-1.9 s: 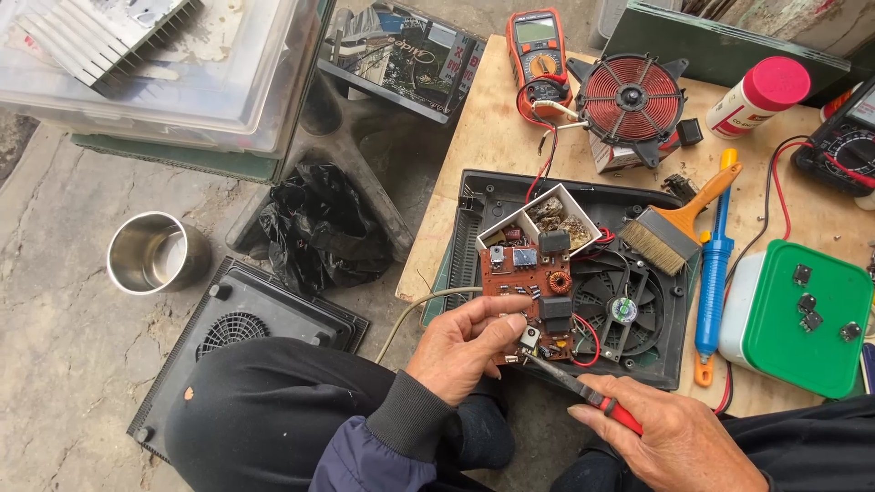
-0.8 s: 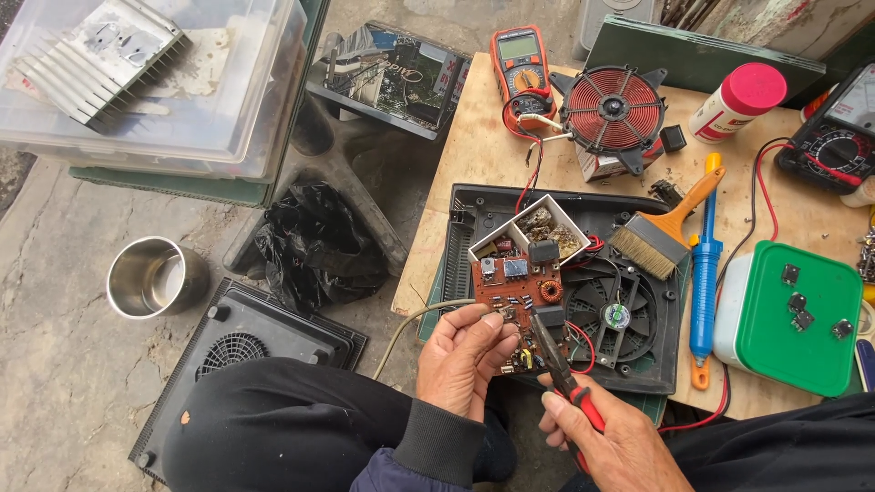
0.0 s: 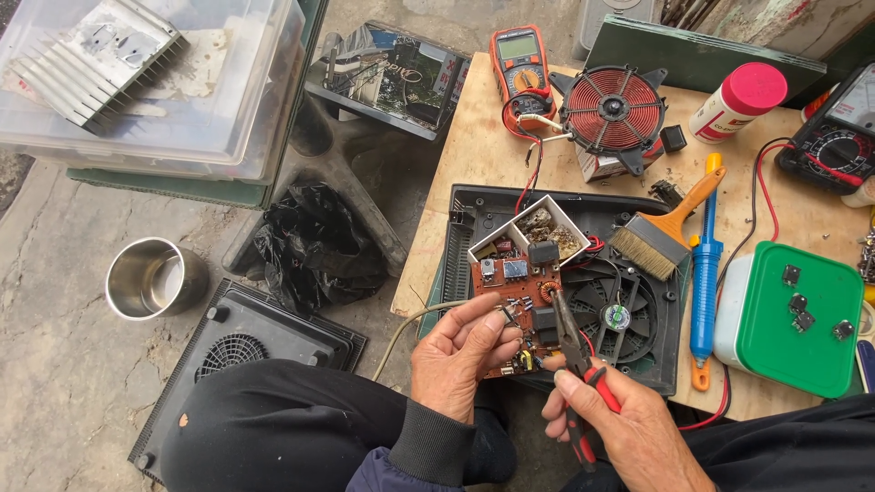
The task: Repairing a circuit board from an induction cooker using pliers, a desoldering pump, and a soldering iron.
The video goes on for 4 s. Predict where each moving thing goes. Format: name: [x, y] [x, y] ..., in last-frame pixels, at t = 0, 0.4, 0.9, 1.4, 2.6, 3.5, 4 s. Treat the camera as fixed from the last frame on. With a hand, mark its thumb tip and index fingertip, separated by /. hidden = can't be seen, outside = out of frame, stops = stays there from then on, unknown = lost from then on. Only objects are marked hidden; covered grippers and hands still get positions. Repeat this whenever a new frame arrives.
red and black needle-nose pliers: [581, 374] [577, 378] [564, 382] [562, 382] [576, 374] stops
left hand: [499, 319]/[496, 300] [502, 319]/[492, 293] [501, 311]/[494, 293] [511, 308]/[506, 285] stops
right hand: [562, 377]/[548, 382] [561, 386]/[542, 374] [549, 385]/[532, 379] [551, 382]/[525, 383] [562, 385]/[562, 344] stops

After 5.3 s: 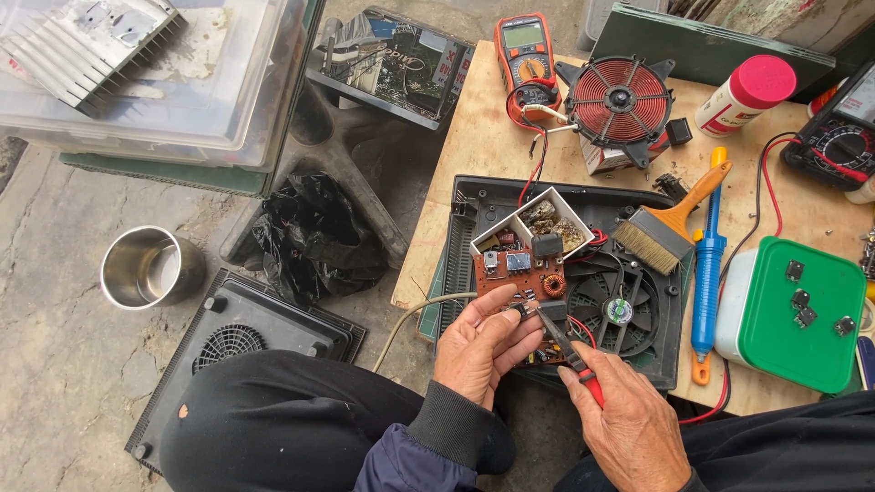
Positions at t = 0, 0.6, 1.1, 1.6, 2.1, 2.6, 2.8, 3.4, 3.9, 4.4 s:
red and black needle-nose pliers: [580, 368] [581, 370] [577, 369] [579, 366] [585, 362] [609, 384] [605, 387] [586, 392] stops
left hand: [515, 313]/[514, 292] [518, 313]/[523, 299] [520, 319]/[523, 303] [528, 324]/[530, 306] [527, 319]/[529, 301] [519, 314]/[521, 295] [524, 316]/[526, 296] [531, 317]/[532, 297] [537, 324]/[539, 304] [540, 324]/[546, 307]
right hand: [565, 380]/[571, 340] [566, 383]/[571, 346] [567, 386]/[576, 346] [593, 392]/[590, 346] [609, 380]/[597, 340] [594, 396]/[586, 396] [588, 389]/[577, 412] [577, 400]/[548, 402] [578, 399]/[549, 406] [582, 398]/[555, 414]

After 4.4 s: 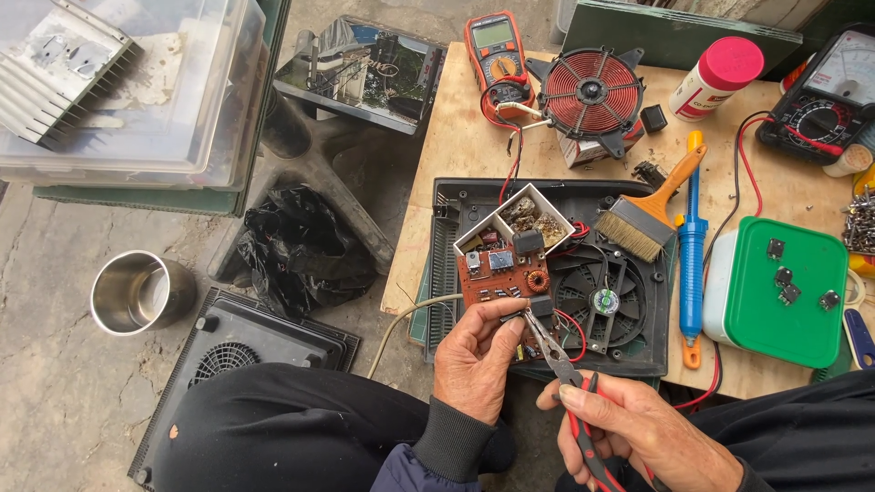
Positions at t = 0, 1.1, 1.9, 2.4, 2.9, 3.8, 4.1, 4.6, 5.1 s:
red and black needle-nose pliers: [574, 390] [563, 389] [577, 388] [576, 388] [579, 387] [587, 390] [594, 395] [586, 395] [580, 394]

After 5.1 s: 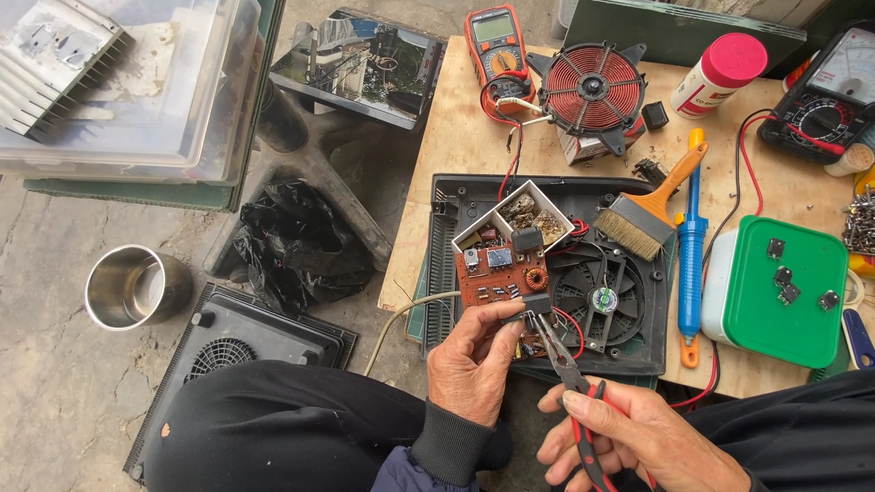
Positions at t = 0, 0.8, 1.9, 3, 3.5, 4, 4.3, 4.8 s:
red and black needle-nose pliers: [580, 395] [584, 389] [575, 338] outside [790, 370] [786, 370] stops
small black transistor: [515, 317] [513, 320] [534, 331] [759, 313] stops
brown and green circuit board: [506, 294] [506, 294] [506, 294] [506, 294] [522, 304] [539, 326] [522, 331] [476, 290]
left hand: [519, 327]/[520, 306] [516, 328]/[520, 309] [533, 349]/[530, 321] [673, 237]/[670, 237] [486, 289]/[448, 278] [508, 295]/[500, 308] [492, 292]/[487, 305] [517, 278]/[498, 292]
right hand: [568, 398]/[542, 411] [566, 394]/[544, 400] [547, 344]/[560, 329] outside/[845, 420] [788, 373]/[837, 358] [788, 402]/[773, 368] [581, 335]/[582, 303] [490, 344]/[476, 313]

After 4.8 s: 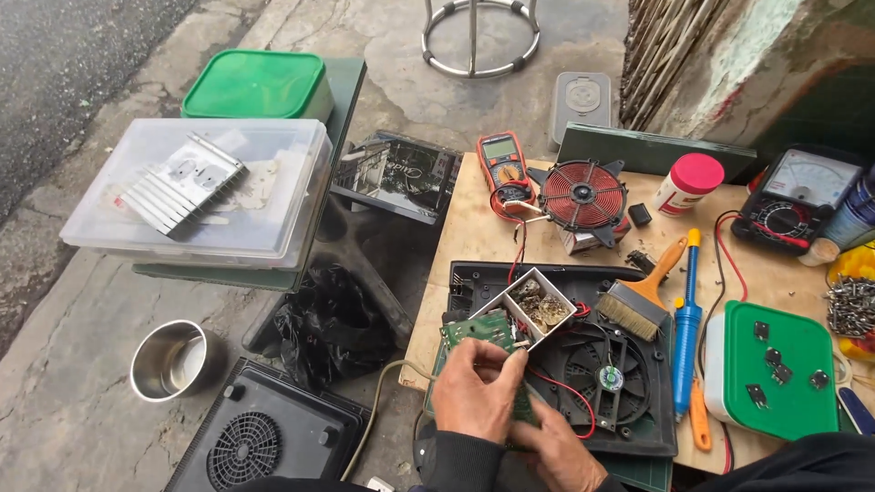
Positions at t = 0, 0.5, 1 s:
brown and green circuit board: [485, 366] [503, 374] [503, 370]
left hand: [521, 356]/[505, 368] [478, 366]/[447, 352] [468, 368]/[438, 352]
right hand: [499, 419]/[486, 391] [520, 394]/[512, 377] [542, 390]/[560, 359]

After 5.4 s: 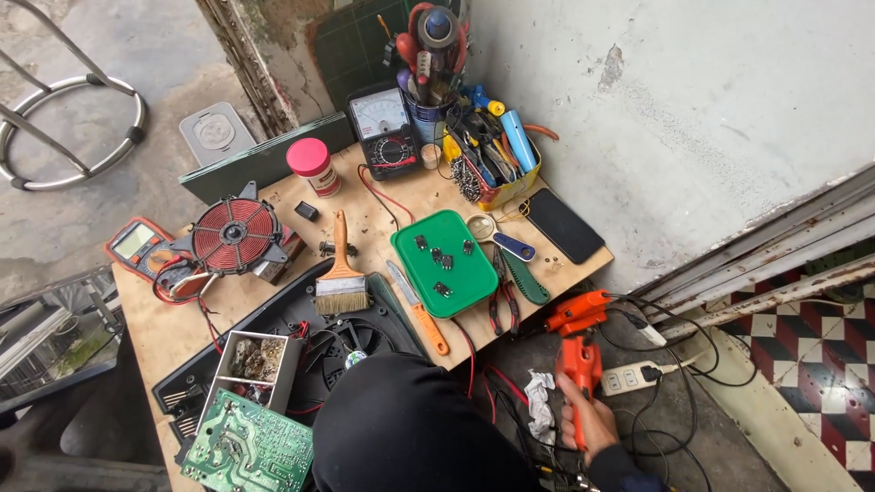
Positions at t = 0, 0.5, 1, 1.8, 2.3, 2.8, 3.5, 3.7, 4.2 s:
brown and green circuit board: [249, 447] [249, 447] [249, 447] [229, 462] [213, 468] [210, 472] [198, 480] stops
blue desoldering pump with yellow tip: hidden outside outside [124, 472] outside outside outside outside outside
orange soldering gun: [580, 369] [476, 347] [284, 308] [272, 385] [277, 399] [253, 412] [258, 406] stops

